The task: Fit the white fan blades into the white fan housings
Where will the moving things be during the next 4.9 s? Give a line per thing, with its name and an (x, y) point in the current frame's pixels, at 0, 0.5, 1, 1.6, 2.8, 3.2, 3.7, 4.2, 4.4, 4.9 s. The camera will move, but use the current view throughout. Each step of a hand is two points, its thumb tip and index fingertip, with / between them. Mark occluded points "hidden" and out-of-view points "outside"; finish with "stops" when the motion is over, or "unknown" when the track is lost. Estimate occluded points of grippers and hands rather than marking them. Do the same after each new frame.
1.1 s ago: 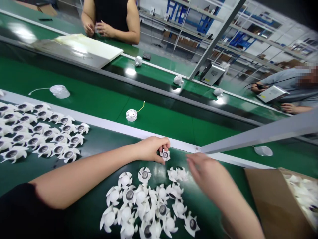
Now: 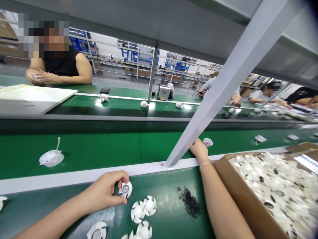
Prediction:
white fan housing with wire: (208, 142) (198, 142) (170, 195) (153, 176) (139, 167) (116, 148) stops
white fan blade: (97, 232) (97, 232) (97, 232) (97, 232) outside (115, 209) (118, 203) (122, 200) (124, 198) (120, 200)
left hand: (124, 202)/(126, 186) (125, 205)/(126, 186) (123, 211)/(126, 188) (125, 207)/(128, 186) outside/(100, 220) (115, 213)/(113, 203) (118, 208)/(117, 201) (113, 219)/(121, 197) (114, 216)/(121, 199) (114, 213)/(116, 204)
right hand: (190, 141)/(191, 139) (204, 137)/(202, 135) (176, 168)/(171, 163) (152, 182)/(154, 171) (143, 173)/(141, 164) (181, 185)/(182, 188) (188, 185)/(189, 190) (188, 186)/(191, 194) (155, 190)/(156, 194) (121, 200)/(124, 202)

